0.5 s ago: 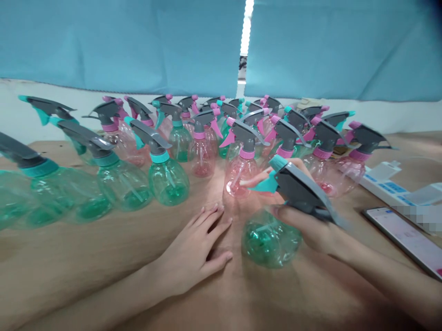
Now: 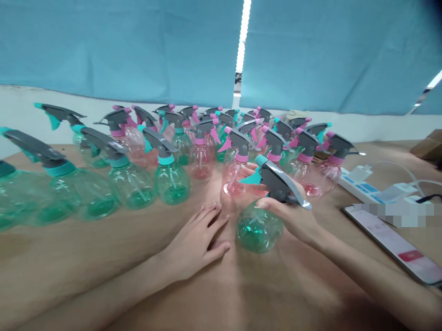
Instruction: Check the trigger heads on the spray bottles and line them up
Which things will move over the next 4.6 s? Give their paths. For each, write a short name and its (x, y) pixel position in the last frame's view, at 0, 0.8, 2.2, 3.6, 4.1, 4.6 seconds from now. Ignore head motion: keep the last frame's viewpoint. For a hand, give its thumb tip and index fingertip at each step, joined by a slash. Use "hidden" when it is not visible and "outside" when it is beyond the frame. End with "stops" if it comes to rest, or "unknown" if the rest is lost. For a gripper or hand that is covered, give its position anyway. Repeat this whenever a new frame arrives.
green spray bottle with teal trigger: (264, 215) (229, 204) (206, 171) stops
pink spray bottle with pink trigger: (238, 170) (238, 170) (238, 170) (272, 223) (305, 237) (294, 219)
left hand: (229, 246)/(230, 217) (200, 261)/(203, 233) (195, 259)/(200, 232) (271, 254)/(253, 199) (300, 276)/(288, 221) (269, 270)/(260, 216)
right hand: (248, 200)/(254, 184) (222, 210)/(230, 193) (220, 179)/(219, 170) (257, 226)/(261, 205) (272, 215)/(282, 207) (266, 201)/(285, 203)

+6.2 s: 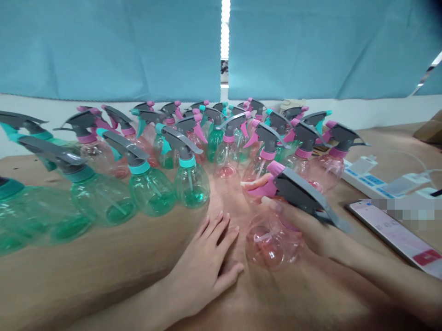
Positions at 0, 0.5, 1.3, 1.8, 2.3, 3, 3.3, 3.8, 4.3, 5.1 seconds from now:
right hand: (264, 202)/(267, 212) (264, 202)/(258, 206) (263, 203)/(261, 205) (263, 202)/(257, 203) unknown

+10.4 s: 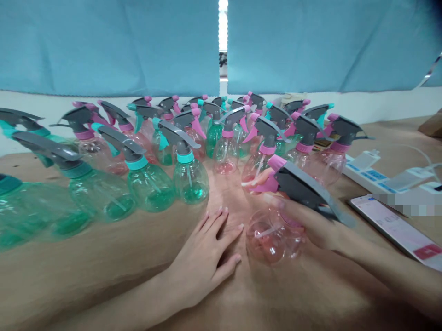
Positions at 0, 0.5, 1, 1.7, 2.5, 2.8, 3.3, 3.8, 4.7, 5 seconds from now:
pink spray bottle with pink trigger: (279, 225) (280, 225) (280, 225) (279, 227) (277, 240) (279, 241) (279, 241) (276, 246) (232, 181) (226, 172)
left hand: (238, 257)/(241, 229) (238, 256)/(241, 229) (238, 256)/(242, 228) (238, 257)/(240, 229) (238, 255)/(241, 231) (238, 256)/(241, 230) (238, 255)/(241, 230) (239, 253)/(241, 228) (208, 267)/(215, 239) (207, 269)/(215, 239)
right hand: (263, 202)/(259, 196) (262, 207)/(254, 200) (263, 203)/(250, 205) (261, 210)/(256, 203) (252, 226)/(241, 190) (268, 223)/(271, 226) (271, 220)/(281, 226) (262, 241)/(260, 207) (227, 187)/(235, 169) (222, 179)/(227, 159)

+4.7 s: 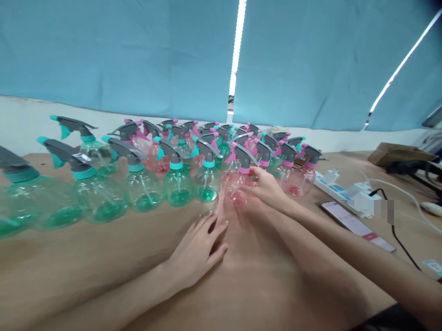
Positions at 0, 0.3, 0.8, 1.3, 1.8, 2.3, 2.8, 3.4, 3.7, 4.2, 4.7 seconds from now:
pink spray bottle with pink trigger: (262, 166) (262, 166) (262, 166) (260, 173) (263, 177) (284, 212) (299, 214) (281, 196) (279, 190) stops
left hand: (224, 244)/(228, 224) (223, 245)/(228, 225) (223, 244)/(228, 225) (228, 237)/(232, 223) (241, 226)/(243, 215) (284, 238)/(264, 193) (305, 245)/(287, 205) (250, 240)/(250, 207) (249, 237)/(247, 211) (248, 234)/(248, 213) (249, 233)/(249, 212)
right hand: (238, 185)/(243, 174) (233, 180)/(237, 167) (243, 178)/(246, 165) (262, 168)/(270, 162) (259, 171)/(265, 174) (279, 206)/(282, 200) (284, 192)/(296, 195) (269, 175)/(265, 174) (270, 173)/(278, 181) (272, 173)/(273, 184) (271, 173)/(264, 165)

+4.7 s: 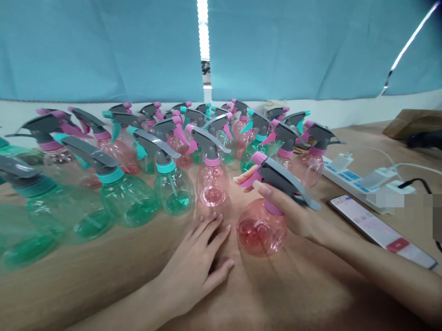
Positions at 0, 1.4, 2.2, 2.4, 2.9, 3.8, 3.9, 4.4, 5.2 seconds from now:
pink spray bottle with pink trigger: (265, 219) (267, 250) (264, 232) (265, 232) (266, 235) stops
left hand: (231, 262)/(232, 229) (230, 259)/(231, 229) (229, 263)/(231, 229) (230, 264)/(231, 230) (230, 264)/(231, 229) (231, 265)/(231, 230) (231, 265)/(231, 230) (231, 267)/(232, 230) (233, 273)/(230, 230)
right hand: (254, 185)/(245, 169) (245, 229)/(247, 231) (255, 205)/(253, 209) (259, 205)/(248, 212) (262, 206)/(253, 208) (254, 209)/(248, 218) (256, 211)/(245, 219) (256, 208)/(256, 228) (257, 210)/(254, 219)

